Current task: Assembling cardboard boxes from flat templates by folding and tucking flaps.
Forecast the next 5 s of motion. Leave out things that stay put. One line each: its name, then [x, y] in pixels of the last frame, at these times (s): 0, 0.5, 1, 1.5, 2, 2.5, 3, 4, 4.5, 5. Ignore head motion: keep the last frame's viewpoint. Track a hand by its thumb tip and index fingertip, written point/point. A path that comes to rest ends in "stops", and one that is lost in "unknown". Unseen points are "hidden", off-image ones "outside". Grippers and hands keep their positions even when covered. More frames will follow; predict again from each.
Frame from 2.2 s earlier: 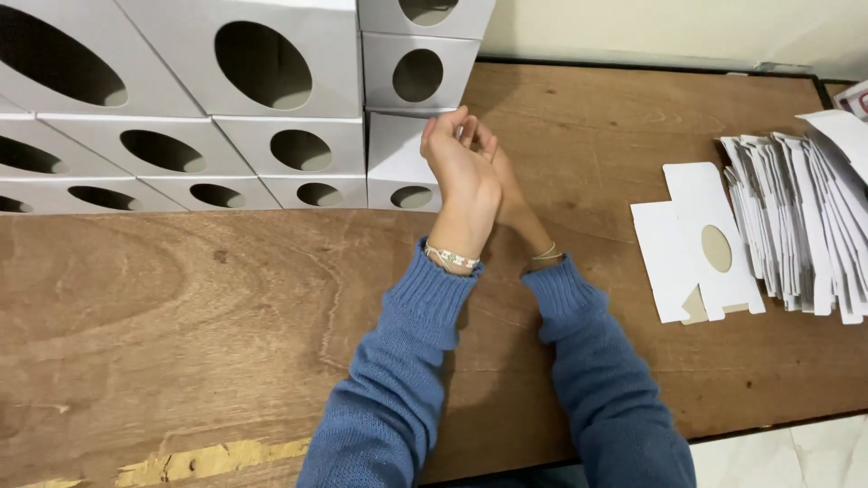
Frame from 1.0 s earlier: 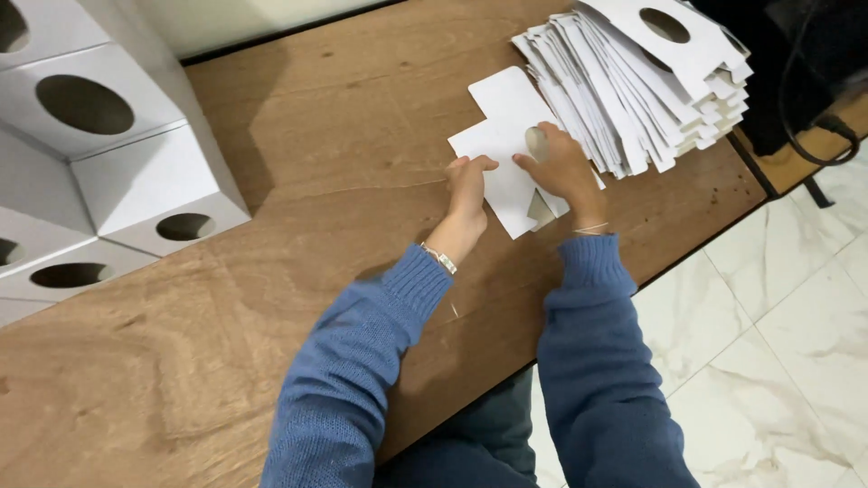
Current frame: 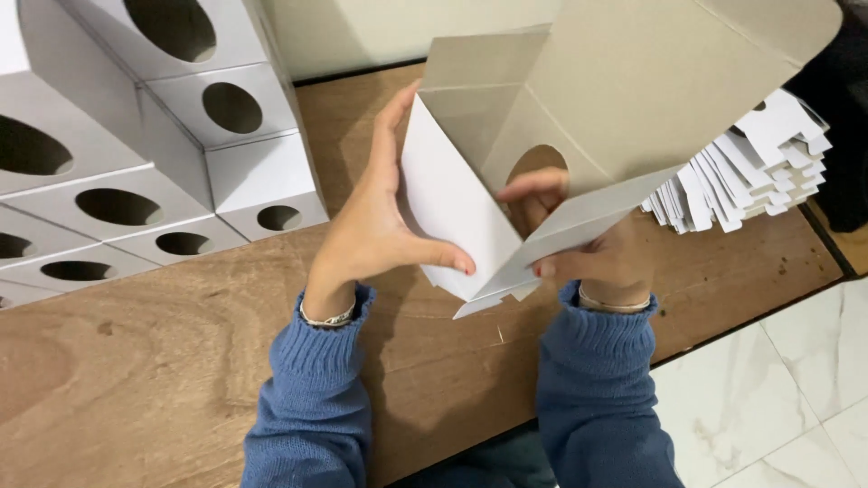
white cardboard box template with oval window: [536, 176] [471, 163] [470, 167] [484, 159] [472, 197] [466, 228] [485, 231] [351, 247] [434, 231] [429, 250]
left hand: [472, 266]/[412, 85] [379, 192]/[362, 203] [363, 187]/[306, 102] [369, 176]/[326, 90] [500, 238]/[475, 175] [469, 228]/[463, 233] [484, 215]/[480, 221] [468, 229]/[474, 243] [443, 212]/[428, 245] [463, 247]/[465, 273]
right hand: [535, 269]/[502, 192] [562, 142]/[569, 140] [565, 186]/[660, 128] [562, 195]/[606, 196] [519, 228]/[598, 196] [538, 222]/[534, 215] [534, 213]/[533, 214] [503, 238]/[503, 242] [510, 244]/[510, 244] [512, 260]/[512, 262]

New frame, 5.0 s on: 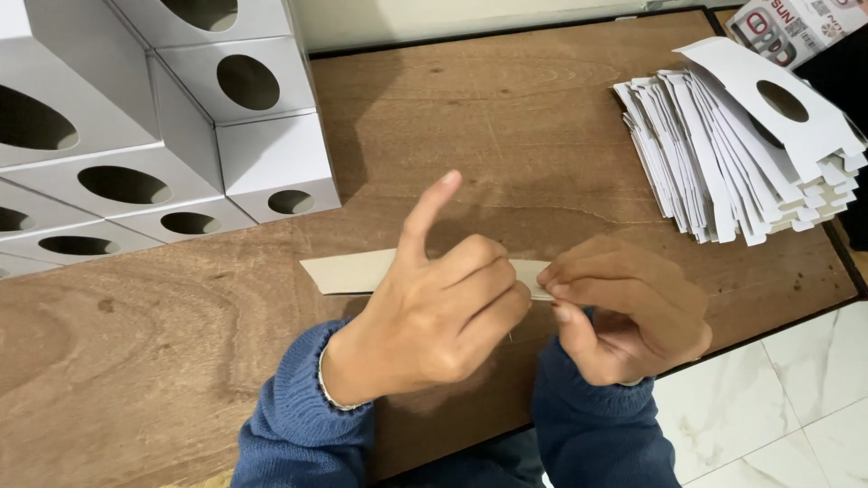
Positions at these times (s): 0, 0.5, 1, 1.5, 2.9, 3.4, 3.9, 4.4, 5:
white cardboard box template with oval window: [468, 275] [480, 243] [492, 255] [479, 248] [495, 290] [495, 284] [510, 290] [507, 286] [513, 280]
left hand: [509, 279]/[504, 302] [524, 267]/[515, 287] [526, 259]/[505, 285] [504, 272]/[481, 273] [420, 349]/[468, 316] [504, 361]/[474, 338] [513, 362]/[489, 354] [497, 353]/[483, 361] [505, 335]/[507, 351]
right hand: [558, 293]/[555, 292] [556, 272]/[557, 267] [552, 271]/[557, 279] [567, 267]/[560, 271] [572, 299]/[576, 298] [570, 290]/[563, 306] [576, 334]/[568, 339] [557, 338]/[553, 334] [546, 340]/[539, 336]

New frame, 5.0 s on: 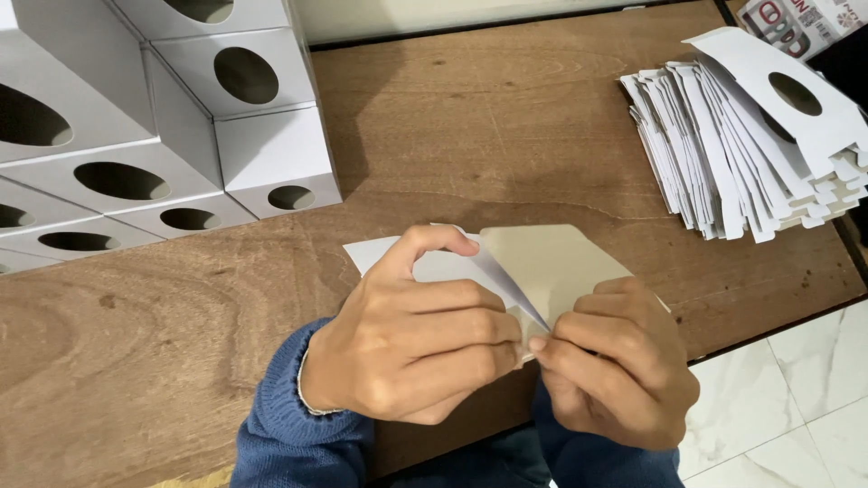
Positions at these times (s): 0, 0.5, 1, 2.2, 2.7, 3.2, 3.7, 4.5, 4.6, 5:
white cardboard box template with oval window: [515, 282] [517, 287] [486, 238] [499, 217] [468, 215] [438, 238] [464, 237] [468, 212] [470, 211] [492, 207]
left hand: [507, 341]/[508, 356] [505, 355]/[500, 352] [443, 323]/[408, 379] [523, 273]/[494, 232] [476, 263]/[490, 272] [507, 325]/[498, 281] [518, 323]/[480, 287] [440, 269]/[460, 266] [432, 270]/[464, 270] [483, 263]/[483, 279]
right hand: [549, 343]/[542, 338] [557, 343]/[548, 355] [606, 235]/[632, 168] [570, 262]/[612, 230] [556, 255]/[589, 220] [546, 296]/[565, 248] [552, 295]/[552, 264] [609, 259]/[598, 254] [602, 266]/[598, 251] [607, 271]/[605, 266]

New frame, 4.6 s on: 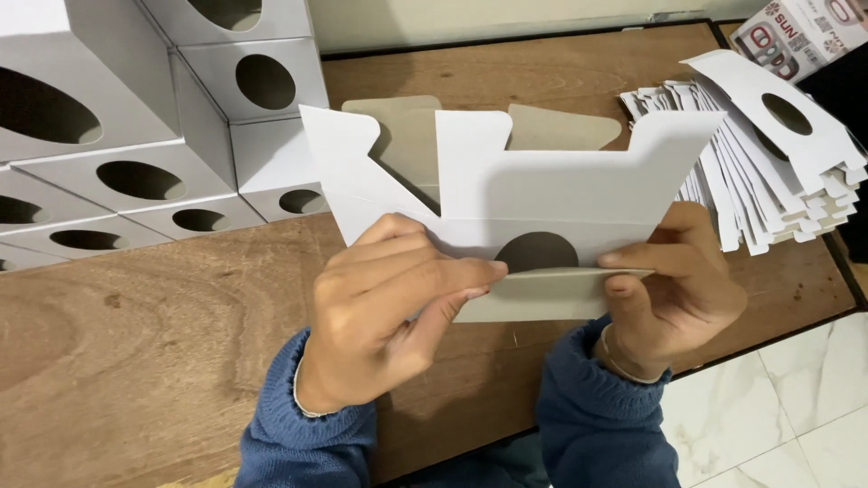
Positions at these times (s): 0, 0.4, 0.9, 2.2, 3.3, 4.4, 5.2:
white cardboard box template with oval window: [495, 217] [516, 213] [514, 215] [507, 206] [517, 223] [533, 214] [566, 228]
left hand: [464, 270]/[494, 272] [512, 265]/[509, 281] [536, 260]/[535, 272] [538, 232]/[524, 200] [538, 241]/[532, 241] [454, 314]/[462, 283] [491, 230]/[508, 201]
right hand: [620, 272]/[613, 259] [625, 277]/[620, 273] [607, 270]/[607, 264] [576, 255]/[669, 237] [637, 256]/[664, 241] [683, 226]/[664, 215] [744, 254]/[729, 238]

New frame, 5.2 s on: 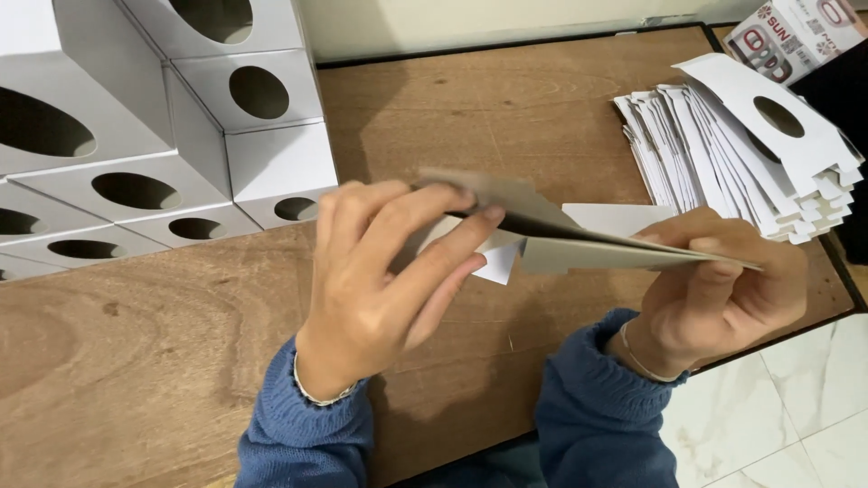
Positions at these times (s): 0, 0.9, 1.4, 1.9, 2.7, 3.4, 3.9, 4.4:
white cardboard box template with oval window: [549, 237] [560, 279] [545, 263] [541, 273] [534, 265] [539, 277] [513, 276] [515, 259]
left hand: [473, 241]/[490, 212] [508, 327]/[488, 222] [416, 261]/[443, 231] [386, 263]/[434, 259] [428, 260]/[442, 253] [464, 302]/[445, 262] [457, 279]/[432, 293] [460, 270]/[454, 241]
right hand: [726, 261]/[713, 245] [758, 328]/[736, 295] [777, 288]/[745, 264] [752, 287]/[724, 270] [712, 265]/[682, 262] [661, 311]/[654, 266] [644, 279]/[638, 278] [588, 271]/[600, 273]

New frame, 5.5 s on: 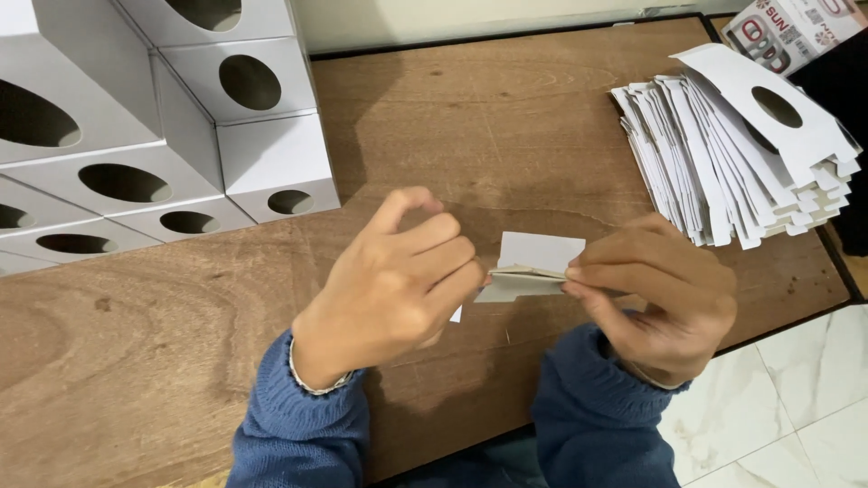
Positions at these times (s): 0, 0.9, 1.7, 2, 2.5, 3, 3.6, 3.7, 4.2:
white cardboard box template with oval window: [518, 272] [506, 247] [505, 227] [482, 228] [463, 238] [484, 230] [520, 150] [565, 141] [555, 166]
left hand: [473, 250]/[454, 286] [469, 215]/[462, 248] [490, 220]/[475, 252] [466, 228]/[448, 264] [457, 223]/[438, 240] [468, 212]/[453, 239] [448, 200]/[417, 204] [438, 187]/[400, 162] [471, 190]/[435, 127]
right hand: [563, 275]/[576, 283] [533, 235]/[527, 238] [518, 236]/[514, 249] [495, 243]/[492, 254] [475, 217]/[475, 231] [493, 221]/[494, 231] [626, 193]/[628, 182] [657, 191]/[654, 188] [625, 220]/[621, 161]

